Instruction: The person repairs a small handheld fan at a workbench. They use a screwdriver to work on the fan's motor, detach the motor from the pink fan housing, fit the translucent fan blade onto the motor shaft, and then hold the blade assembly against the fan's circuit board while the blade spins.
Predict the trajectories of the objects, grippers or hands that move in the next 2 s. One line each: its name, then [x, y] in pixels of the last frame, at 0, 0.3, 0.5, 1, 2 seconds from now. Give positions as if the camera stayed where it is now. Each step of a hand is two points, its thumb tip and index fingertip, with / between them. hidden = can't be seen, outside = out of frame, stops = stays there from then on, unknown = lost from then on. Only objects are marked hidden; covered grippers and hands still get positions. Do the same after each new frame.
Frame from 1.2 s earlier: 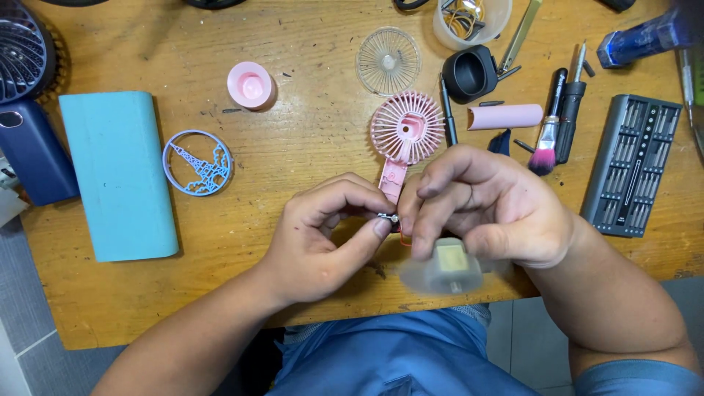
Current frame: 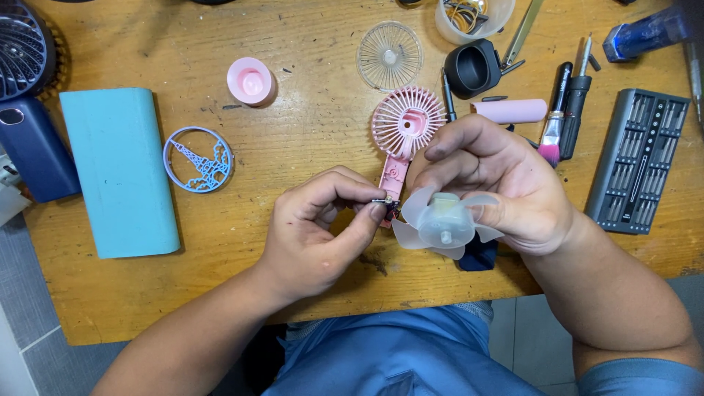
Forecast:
translucent fan blade with motor: [445, 223] [428, 231] [447, 229] [441, 229] [440, 235]
left hand: [377, 214]/[379, 203] [374, 209]/[375, 197] [371, 202]/[374, 195] [368, 202]/[371, 194] [371, 208]/[376, 196]
right hand: [471, 209]/[441, 146] [454, 217]/[427, 163] [470, 213]/[435, 159] [460, 211]/[431, 164] [462, 217]/[427, 165]

